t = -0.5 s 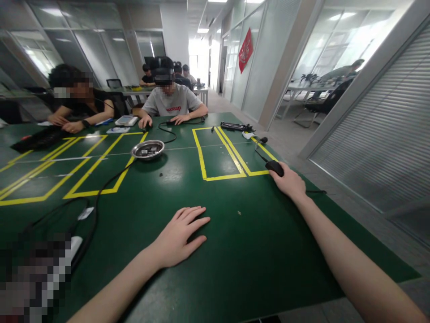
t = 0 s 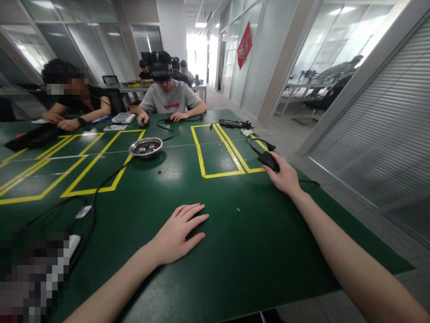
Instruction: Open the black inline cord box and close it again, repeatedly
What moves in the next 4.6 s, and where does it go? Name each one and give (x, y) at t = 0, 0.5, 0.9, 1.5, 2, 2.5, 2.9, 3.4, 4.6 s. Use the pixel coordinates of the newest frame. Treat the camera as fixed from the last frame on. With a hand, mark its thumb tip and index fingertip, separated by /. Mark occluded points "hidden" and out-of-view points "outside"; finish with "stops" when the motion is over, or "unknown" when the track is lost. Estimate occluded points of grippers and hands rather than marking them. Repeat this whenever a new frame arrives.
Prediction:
black power cord with inline circuit board: (269, 162) (256, 172) (266, 167) (264, 169) (266, 168) (266, 169) (268, 166) (222, 200) (219, 208)
black cord box lid: (269, 160) (256, 169) (265, 165) (270, 166) (268, 165) (268, 164) (269, 164) (217, 190) (195, 197)
black cord box base: (267, 165) (255, 174) (264, 169) (264, 173) (264, 171) (263, 172) (262, 173) (220, 210) (205, 234)
right hand: (263, 166)/(265, 154) (252, 174)/(250, 163) (261, 168)/(266, 161) (265, 167)/(271, 160) (260, 170)/(265, 168) (260, 169)/(263, 166) (265, 168)/(268, 164) (223, 209)/(215, 196) (225, 205)/(224, 208)

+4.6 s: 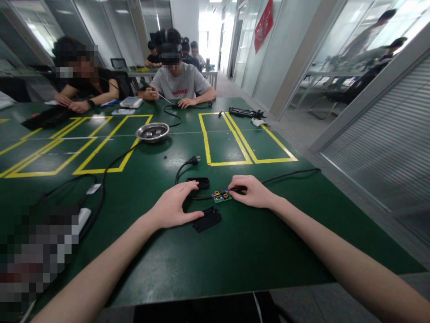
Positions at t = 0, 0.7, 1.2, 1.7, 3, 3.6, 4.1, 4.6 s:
black power cord with inline circuit board: (222, 196) (205, 201) (204, 200) (204, 201) (208, 204) (206, 213) stops
left hand: (202, 214)/(201, 189) (200, 213)/(202, 190) (198, 210)/(203, 191) (189, 198)/(196, 191) (181, 192)/(165, 202) (192, 213)/(173, 212) (194, 213)/(188, 212) (193, 210)/(188, 215)
right hand: (228, 193)/(228, 195) (212, 199)/(208, 196) (216, 206)/(206, 192) (218, 203)/(207, 192) (233, 183)/(241, 198) (224, 193)/(236, 203) (220, 207)/(226, 209) (217, 206)/(223, 210)

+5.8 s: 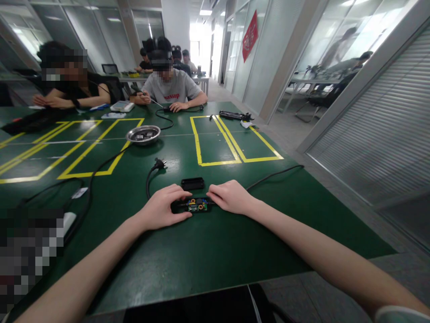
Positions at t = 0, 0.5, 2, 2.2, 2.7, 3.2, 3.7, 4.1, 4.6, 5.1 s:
black cord box lid: (193, 184) (193, 184) (197, 186) (197, 188) (197, 193) (195, 198) (199, 197) stops
left hand: (189, 213)/(192, 198) (189, 213)/(189, 201) (185, 199)/(190, 189) (184, 198)/(190, 193) (185, 199)/(193, 191) (186, 209)/(191, 196) (192, 203)/(193, 195) (195, 206)/(196, 197) (201, 210)/(198, 199) (201, 207)/(194, 199)
right hand: (206, 194)/(212, 198) (204, 195)/(209, 198) (206, 190)/(201, 180) (208, 191)/(205, 184) (208, 195)/(203, 192) (205, 207)/(200, 201) (204, 205)/(198, 196) (202, 207)/(197, 197) (202, 210)/(199, 204) (202, 209)/(196, 197)

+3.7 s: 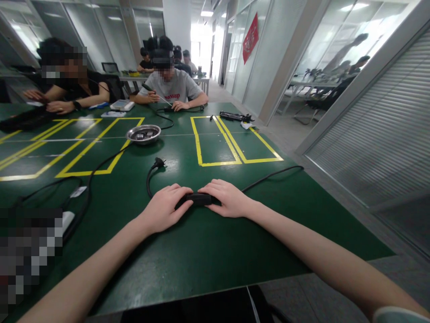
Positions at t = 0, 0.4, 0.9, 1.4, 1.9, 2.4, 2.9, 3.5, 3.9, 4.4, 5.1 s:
black power cord with inline circuit board: (200, 200) (200, 200) (197, 206) (198, 203) (198, 203) (199, 201) (202, 202) (252, 149) (262, 156) (267, 156) (259, 158)
black cord box lid: (200, 197) (200, 198) (196, 203) (198, 200) (199, 201) (200, 198) (202, 199) (252, 147) (262, 153) (267, 153) (264, 151)
black cord box base: (200, 204) (200, 204) (197, 209) (199, 207) (199, 207) (200, 203) (203, 205) (250, 152) (261, 158) (265, 158) (259, 161)
left hand: (192, 203)/(194, 195) (196, 206)/(197, 197) (201, 210)/(199, 199) (202, 208)/(194, 198) (202, 211)/(186, 205) (200, 207)/(189, 203) (196, 204)/(193, 201) (190, 200)/(198, 195) (190, 201)/(197, 199) stops
right hand: (205, 205)/(198, 196) (202, 207)/(198, 197) (203, 210)/(199, 204) (202, 209)/(197, 197) (204, 209)/(196, 198) (203, 206)/(202, 198) (201, 214)/(193, 195) (247, 151)/(248, 143) (256, 157)/(261, 152) (260, 157)/(270, 154) (269, 150)/(267, 154)

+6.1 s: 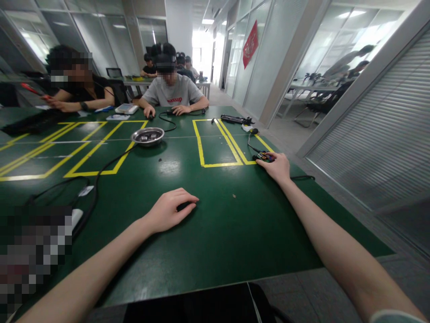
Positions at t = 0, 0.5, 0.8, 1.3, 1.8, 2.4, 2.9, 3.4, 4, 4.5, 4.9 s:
black power cord with inline circuit board: (265, 157) (260, 160) (212, 200) (211, 194) (214, 199) (205, 197) (198, 196) (195, 197) (194, 196) (196, 208) (197, 211)
black cord box lid: (268, 155) (262, 157) (204, 186) (199, 191) (191, 184) (196, 184) stops
black cord box base: (262, 160) (258, 162) (211, 207) (208, 223) (206, 224) (200, 213) (199, 213) stops
left hand: (195, 204)/(199, 204) (195, 205)/(200, 204) (201, 221)/(203, 200) (201, 222)/(203, 194) (194, 216)/(201, 186) (187, 206)/(197, 195) (190, 208)/(198, 190) (190, 197)/(192, 187) (185, 196)/(181, 202) (186, 206)/(180, 212) (187, 212)/(179, 218)
right hand: (258, 159)/(264, 154) (251, 163)/(255, 159) (215, 210)/(207, 198) (213, 199)/(209, 190) (221, 196)/(215, 198) (213, 196)/(216, 198) (206, 194)/(207, 198) (200, 194)/(202, 198) (201, 193)/(201, 193) (204, 205)/(203, 207) (203, 206)/(203, 209)

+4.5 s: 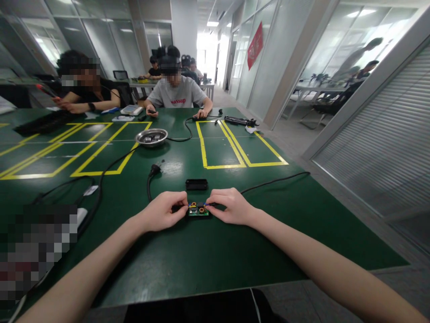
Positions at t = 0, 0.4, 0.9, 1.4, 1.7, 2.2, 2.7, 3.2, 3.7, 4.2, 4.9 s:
black cord box lid: (197, 184) (197, 184) (197, 184) (197, 184) (197, 184) (197, 184) (197, 184) (197, 184) (198, 190) (199, 197) (199, 202)
left hand: (188, 208)/(182, 214) (188, 214)/(181, 219) (190, 213)/(183, 219) (189, 211)/(182, 218) (188, 211)/(182, 218) (188, 204)/(186, 210) (187, 198)/(190, 199) (185, 191)/(190, 184) (188, 194)/(189, 186) (186, 200)/(192, 199) (194, 212)/(195, 202)
right hand: (206, 207)/(205, 209) (205, 208)/(205, 211) (207, 211)/(205, 213) (209, 204)/(211, 207) (210, 206)/(212, 208) (209, 198)/(213, 201) (204, 195)/(206, 195) (207, 189)/(209, 189) (207, 192)/(204, 187) (210, 202)/(206, 198) (204, 208)/(201, 203)

